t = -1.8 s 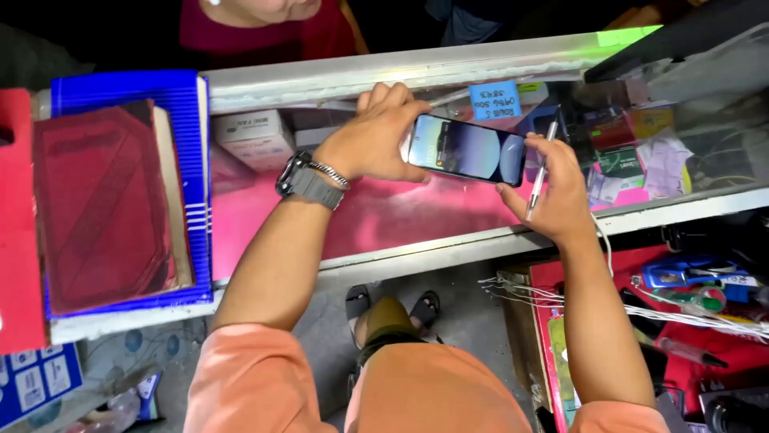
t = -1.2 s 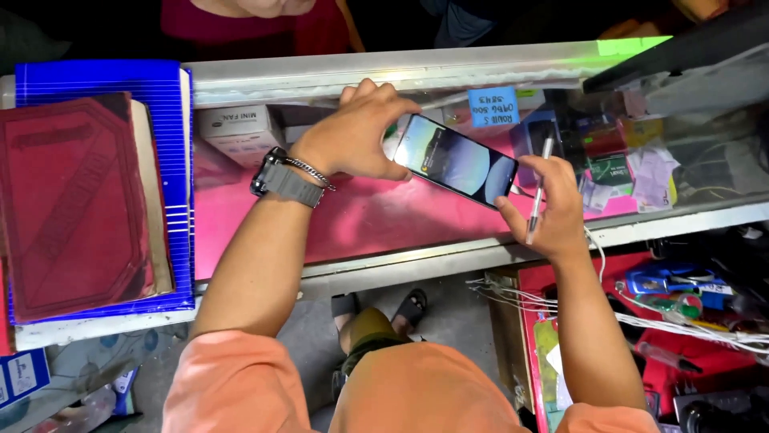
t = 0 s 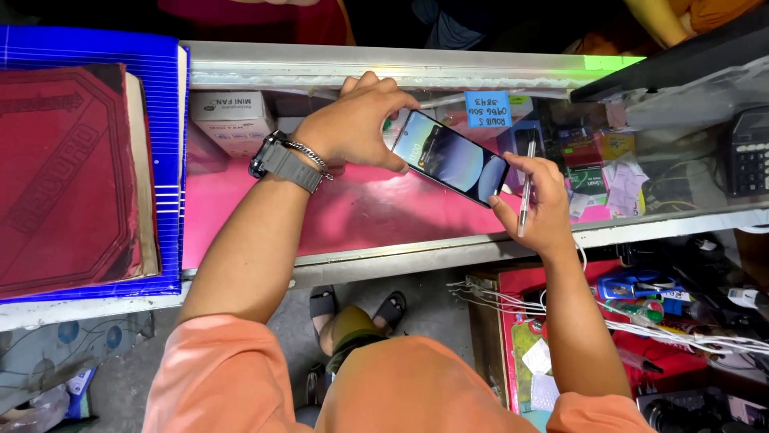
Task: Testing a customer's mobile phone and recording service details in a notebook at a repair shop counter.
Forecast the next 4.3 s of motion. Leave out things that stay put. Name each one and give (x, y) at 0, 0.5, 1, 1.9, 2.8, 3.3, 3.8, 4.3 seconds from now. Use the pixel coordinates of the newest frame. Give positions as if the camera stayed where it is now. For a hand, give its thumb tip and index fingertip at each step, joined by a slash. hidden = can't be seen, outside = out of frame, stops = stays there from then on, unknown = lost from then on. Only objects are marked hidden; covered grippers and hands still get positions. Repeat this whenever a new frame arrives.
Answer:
clear ballpoint pen: (526, 186) (509, 192) (516, 189) (522, 199) (522, 194) (498, 196) (491, 184) (508, 205)
right hand: (490, 197)/(509, 162) (475, 218)/(487, 182) (484, 197)/(493, 167) (518, 192)/(494, 189) (506, 176)/(496, 181) (489, 180)/(480, 197) (492, 173)/(475, 178) (502, 200)/(487, 201)

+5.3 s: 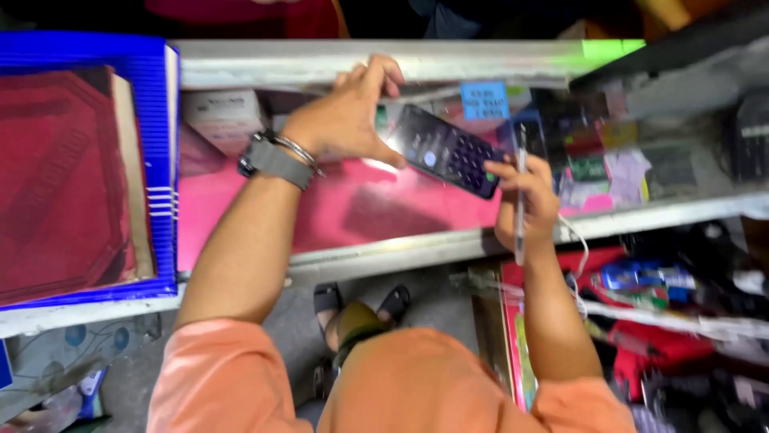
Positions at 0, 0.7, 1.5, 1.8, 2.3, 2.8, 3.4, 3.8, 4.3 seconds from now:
clear ballpoint pen: (520, 197) (509, 203) (495, 186) (509, 175) (521, 192) (526, 199) (515, 205) stops
left hand: (398, 172)/(397, 89) (403, 176)/(413, 69) (398, 172)/(412, 107) stops
right hand: (510, 180)/(502, 190) (508, 198)/(491, 197) (490, 170)/(481, 186) (501, 155)/(491, 172) (518, 175)/(505, 190) (523, 192)/(509, 195) (506, 196)/(495, 202) (509, 200)/(493, 203) (506, 186)/(495, 202)

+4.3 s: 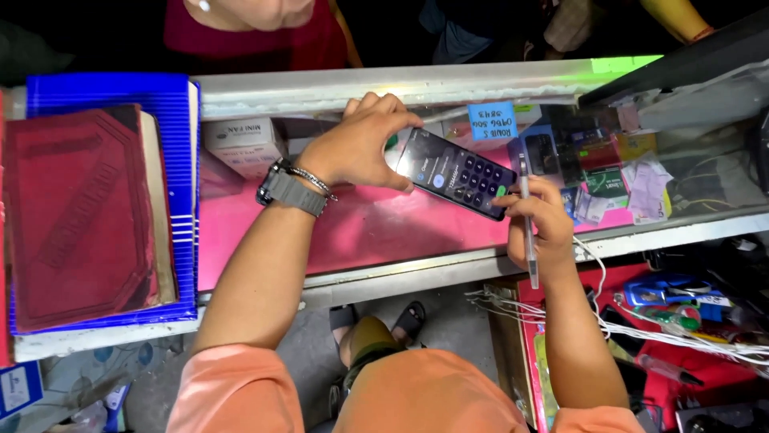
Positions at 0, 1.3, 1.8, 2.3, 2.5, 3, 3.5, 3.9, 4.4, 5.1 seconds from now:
clear ballpoint pen: (527, 221) (545, 209) (551, 211) (545, 210) (545, 208) (544, 206) (540, 205) stops
left hand: (408, 193)/(421, 128) (408, 195)/(418, 128) (407, 194)/(421, 127) (397, 178)/(394, 130) (385, 167)/(395, 132) (394, 168)/(398, 149) (394, 169)/(418, 115) (391, 150)/(379, 125) (402, 163)/(425, 92) (386, 176)/(428, 120)
right hand: (518, 204)/(507, 221) (539, 195)/(534, 205) (538, 200)/(538, 198) (534, 205)/(531, 186) (529, 201)/(531, 185) (526, 195)/(528, 185) (528, 202)/(526, 180) (530, 197)/(526, 175) (530, 197)/(527, 175) (524, 194)/(526, 176)

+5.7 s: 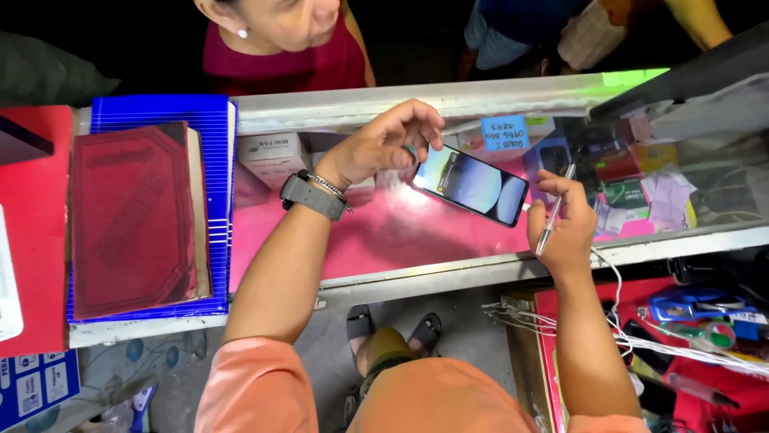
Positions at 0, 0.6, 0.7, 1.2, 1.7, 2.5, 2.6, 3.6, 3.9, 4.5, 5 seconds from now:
clear ballpoint pen: (555, 209) (550, 205) (550, 207) (550, 210) (549, 208) (542, 218) (541, 219) (577, 214) (565, 198) (572, 210) (553, 180)
left hand: (406, 163)/(441, 120) (421, 182)/(446, 101) (428, 202)/(449, 99) (428, 202)/(433, 141) (428, 201)/(432, 142) (425, 192)/(433, 141) (425, 191)/(432, 142) (421, 189)/(430, 148) (419, 177)/(428, 145) (412, 168)/(432, 142) (427, 180)/(434, 148)
right hand: (541, 201)/(543, 188) (537, 199)/(540, 182) (536, 198)/(540, 184) (527, 204)/(536, 188) (525, 202)/(537, 186) (522, 199)/(527, 193) (522, 200)/(526, 194) (564, 197)/(576, 201) (561, 200)/(562, 188) (628, 209)/(577, 200) (562, 197)/(558, 183)

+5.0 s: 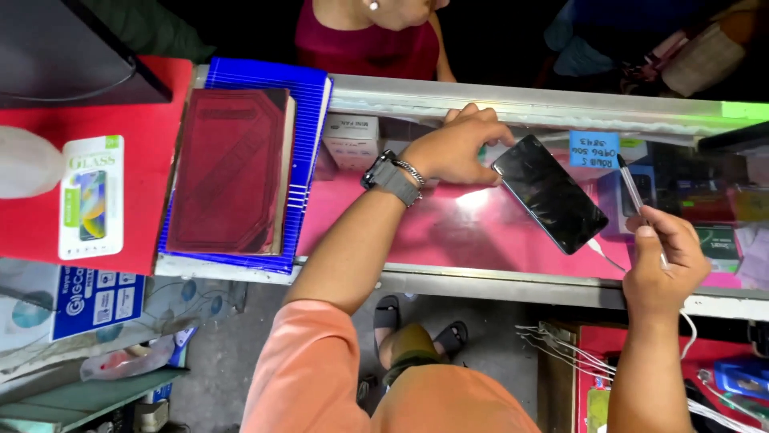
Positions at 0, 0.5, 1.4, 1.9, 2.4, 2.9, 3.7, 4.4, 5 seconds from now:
clear ballpoint pen: (639, 207) (603, 191) (551, 202) (579, 265) (648, 249) (637, 243) (626, 247) (649, 255) (647, 221)
left hand: (498, 183)/(512, 150) (494, 190)/(518, 134) (493, 197)/(511, 153) (491, 193)/(508, 150) (492, 195)/(509, 151) (492, 195)/(508, 149) stops
right hand: (646, 227)/(643, 211) (621, 218)/(623, 200) (570, 222)/(566, 206) (611, 295)/(603, 278) (677, 281)/(677, 266) (661, 268)/(661, 254) (652, 276)/(651, 261) (676, 288)/(670, 272) (624, 280)/(643, 255)

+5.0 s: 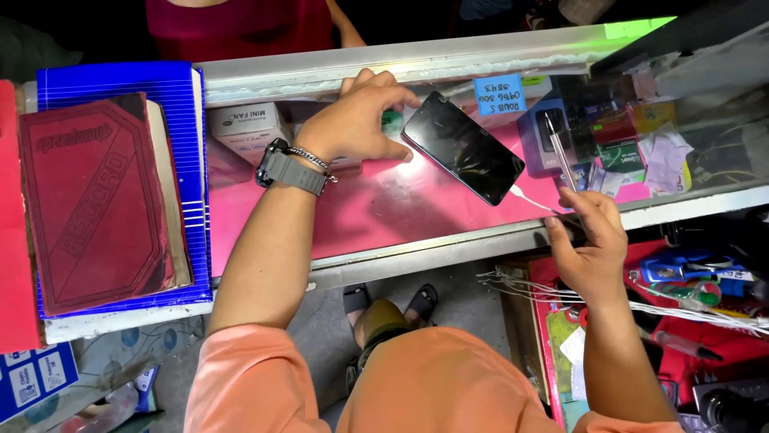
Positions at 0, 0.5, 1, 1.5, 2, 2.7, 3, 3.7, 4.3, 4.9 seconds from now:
black smartphone: (464, 148) (460, 147) (459, 149) (456, 148) (464, 152) (451, 137) (445, 132) (430, 115) (420, 106) (420, 106)
clear ballpoint pen: (561, 156) (533, 139) (516, 140) (511, 135) (518, 130) (542, 143) (555, 253) (493, 389) (520, 391) (543, 393)
white charging cable: (547, 209) (547, 209) (547, 209) (547, 209) (604, 259) (590, 254) (596, 336) (525, 298) stops
left hand: (408, 160)/(419, 112) (407, 161)/(418, 112) (404, 162)/(416, 109) (407, 159)/(419, 98) (428, 165)/(453, 92) (418, 162)/(434, 88) (404, 162)/(416, 93) (409, 151)/(397, 77) (435, 332)/(447, 285) (294, 357)/(280, 348)
right hand: (552, 217)/(563, 190) (512, 193)/(523, 160) (508, 193)/(512, 161) (502, 190)/(505, 161) (507, 190)/(512, 153) (523, 198)/(533, 157) (527, 303)/(543, 277) (489, 402)/(486, 396) (478, 411)/(478, 404) (571, 387)/(560, 388)

